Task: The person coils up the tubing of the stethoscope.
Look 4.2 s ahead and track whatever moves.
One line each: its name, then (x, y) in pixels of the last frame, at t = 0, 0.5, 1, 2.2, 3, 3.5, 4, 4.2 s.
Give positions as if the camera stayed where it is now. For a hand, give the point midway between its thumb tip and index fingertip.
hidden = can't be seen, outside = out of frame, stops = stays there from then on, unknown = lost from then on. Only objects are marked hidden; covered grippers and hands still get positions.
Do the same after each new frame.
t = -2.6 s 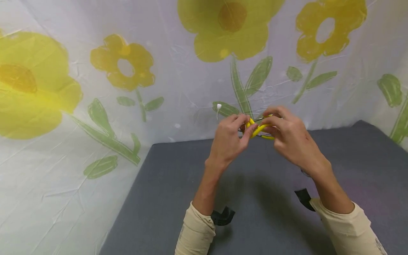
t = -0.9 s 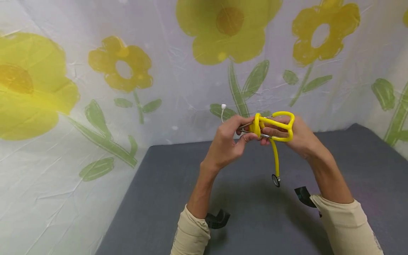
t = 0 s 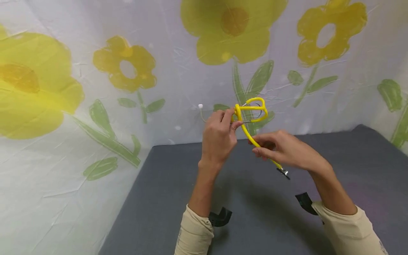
yellow stethoscope: (246, 111) (259, 126) (269, 134) (272, 139) (249, 115) (246, 110) (256, 116) (259, 117)
left hand: (235, 116) (249, 132) (262, 143) (260, 146) (240, 119) (238, 117) (245, 124) (250, 124)
right hand: (249, 154) (262, 126) (268, 126) (272, 126) (249, 125) (256, 118) (263, 113) (265, 116)

